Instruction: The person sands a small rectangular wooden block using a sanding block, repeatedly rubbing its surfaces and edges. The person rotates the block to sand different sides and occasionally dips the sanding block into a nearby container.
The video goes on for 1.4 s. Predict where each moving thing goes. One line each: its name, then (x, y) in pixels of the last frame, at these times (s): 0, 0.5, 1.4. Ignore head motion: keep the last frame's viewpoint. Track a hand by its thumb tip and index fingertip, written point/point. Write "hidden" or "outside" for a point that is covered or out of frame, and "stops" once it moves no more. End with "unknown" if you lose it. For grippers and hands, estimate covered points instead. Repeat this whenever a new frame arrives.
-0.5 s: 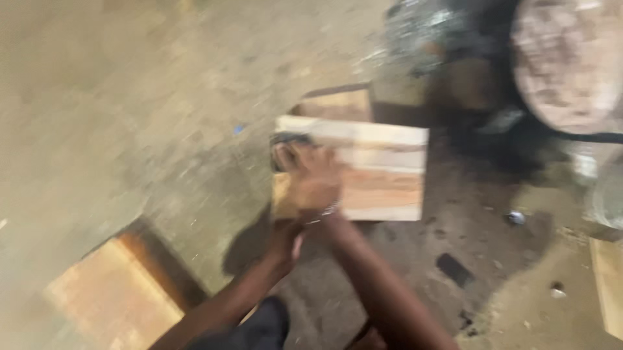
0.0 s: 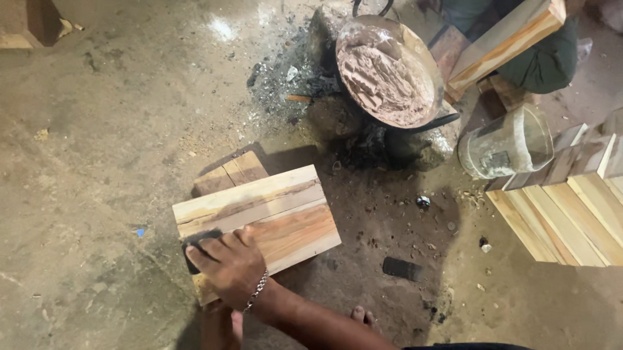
dark flat sanding block: (203, 251) (265, 208) (192, 230)
left hand: (228, 275)/(227, 259) (230, 279)/(233, 269) (211, 294)/(210, 280)
right hand: (207, 267)/(199, 246) (268, 207)/(267, 198) (191, 259)/(183, 230)

